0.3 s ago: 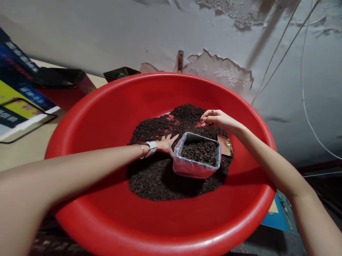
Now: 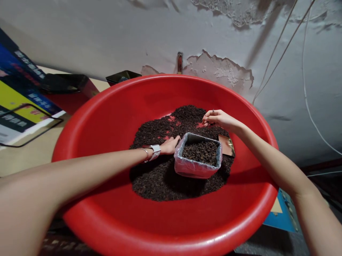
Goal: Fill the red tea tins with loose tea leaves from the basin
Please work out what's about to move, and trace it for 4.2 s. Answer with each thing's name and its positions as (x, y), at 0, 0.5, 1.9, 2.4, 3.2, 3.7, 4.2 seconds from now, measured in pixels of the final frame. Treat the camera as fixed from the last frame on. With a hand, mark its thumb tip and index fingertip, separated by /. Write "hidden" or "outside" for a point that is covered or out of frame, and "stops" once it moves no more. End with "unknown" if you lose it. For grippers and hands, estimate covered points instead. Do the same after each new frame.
left hand: (182, 149)/(181, 142) (203, 122)/(198, 113) (208, 156)/(208, 153) (209, 157)/(210, 153) (199, 104)/(201, 113) (193, 105)/(195, 113) (205, 117)/(205, 121)
right hand: (204, 121)/(205, 120) (208, 118)/(209, 118) (209, 131)/(223, 128) unknown

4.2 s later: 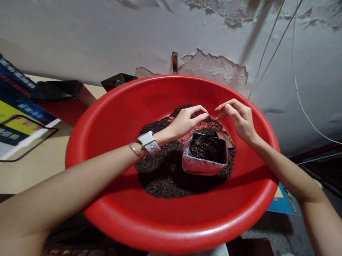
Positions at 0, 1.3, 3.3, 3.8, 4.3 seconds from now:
right hand: (225, 106)/(219, 113) (197, 155)/(192, 152) (204, 136)/(203, 141) unknown

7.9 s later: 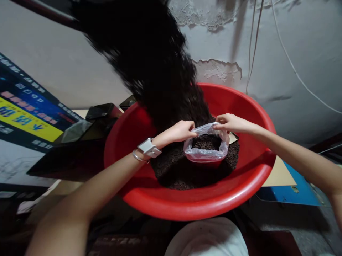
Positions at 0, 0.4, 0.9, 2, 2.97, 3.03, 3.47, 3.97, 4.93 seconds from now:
clear plastic liner bag: (206, 144) (207, 145) (208, 135) (207, 132) (208, 139) (208, 140) (218, 147) stops
black tin lid with gold inside: (232, 138) (232, 138) (232, 138) (232, 138) (232, 138) (232, 138) (232, 138) (232, 125) (233, 106)
left hand: (197, 136)/(193, 135) (194, 147)/(188, 141) (181, 124)/(180, 125) (193, 149)/(197, 131) (211, 144)/(210, 133) (211, 142)/(210, 129) (213, 147)/(219, 149) (220, 150)/(220, 147) (222, 148)/(222, 148)
right hand: (213, 129)/(217, 129) (223, 147)/(222, 138) (233, 126)/(235, 118) (224, 142)/(219, 131) (214, 136)/(217, 139) (214, 137)/(217, 144) (227, 124)/(227, 125) (234, 132)/(228, 131) (236, 106)/(231, 106)

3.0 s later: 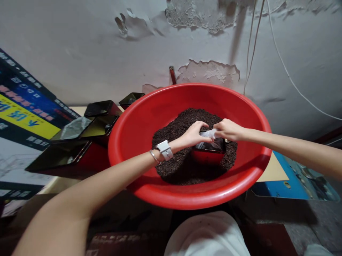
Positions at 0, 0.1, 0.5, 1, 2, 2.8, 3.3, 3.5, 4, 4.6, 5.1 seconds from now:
red tea tin: (208, 152) (208, 152) (208, 152) (208, 152) (208, 152) (208, 152) (208, 152) (208, 152) (208, 152) (211, 150) (217, 127)
clear plastic liner bag: (209, 136) (210, 137) (218, 144) (218, 148) (218, 146) hidden hidden hidden hidden hidden hidden
black tin lid with gold inside: (231, 135) (231, 135) (231, 135) (231, 123) (232, 107) (208, 140) (207, 143) (207, 142) (207, 142) (211, 141) (227, 108)
left hand: (212, 141)/(210, 131) (212, 139)/(211, 127) (214, 144)/(219, 146) (220, 147)/(219, 144) (222, 145)/(221, 145) (204, 138)/(204, 130) (204, 140)/(203, 133) (192, 119)/(188, 119) (185, 106)/(182, 106) (204, 157)/(211, 127) (214, 142)/(192, 104)
right hand: (215, 133)/(217, 137) (215, 135)/(218, 141) (226, 123)/(226, 124) (234, 130)/(227, 130) (235, 106)/(229, 106) (218, 128)/(213, 124) (207, 133)/(209, 132) (194, 112)/(191, 99) (191, 133)/(188, 121) (218, 159)/(211, 129) (225, 129)/(239, 97)

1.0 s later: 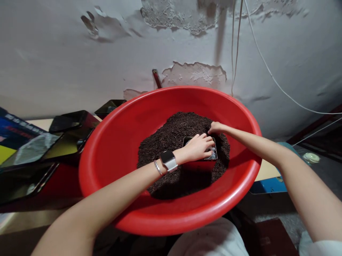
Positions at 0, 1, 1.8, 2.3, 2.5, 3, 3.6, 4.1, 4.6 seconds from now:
red tea tin: (200, 158) (200, 158) (200, 158) (200, 158) (200, 158) (200, 158) (203, 157) (203, 137) hidden
black tin lid with gold inside: (222, 127) (221, 109) (199, 147) (198, 150) (197, 150) (197, 150) (202, 148) (213, 117) hidden
left hand: (212, 152)/(212, 149) (214, 150)/(214, 150) (194, 145)/(194, 135) (195, 147)/(193, 138) (181, 125)/(177, 125) (172, 112)/(168, 112) (196, 166)/(201, 132) (203, 153)/(175, 112) outside
right hand: (224, 134)/(218, 134) (224, 108)/(219, 108) (208, 133)/(203, 129) (198, 139)/(200, 137) (180, 120)/(176, 105) (179, 142)/(175, 129) (211, 166)/(202, 134) (214, 137)/(226, 102) unknown

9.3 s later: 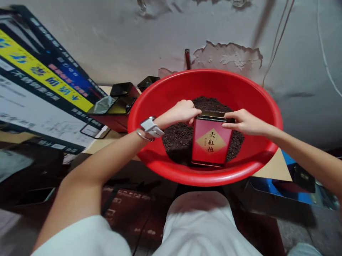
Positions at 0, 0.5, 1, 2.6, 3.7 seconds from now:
red tea tin: (211, 139) (213, 131) (213, 132) (214, 135) (210, 120)
left hand: (197, 113)/(193, 122) (199, 113)/(196, 117) (206, 136)/(207, 131) (208, 143)/(209, 141) (203, 126)/(207, 122)
right hand: (221, 126)/(227, 128) (219, 119)/(220, 119) (219, 137)/(217, 129) unknown

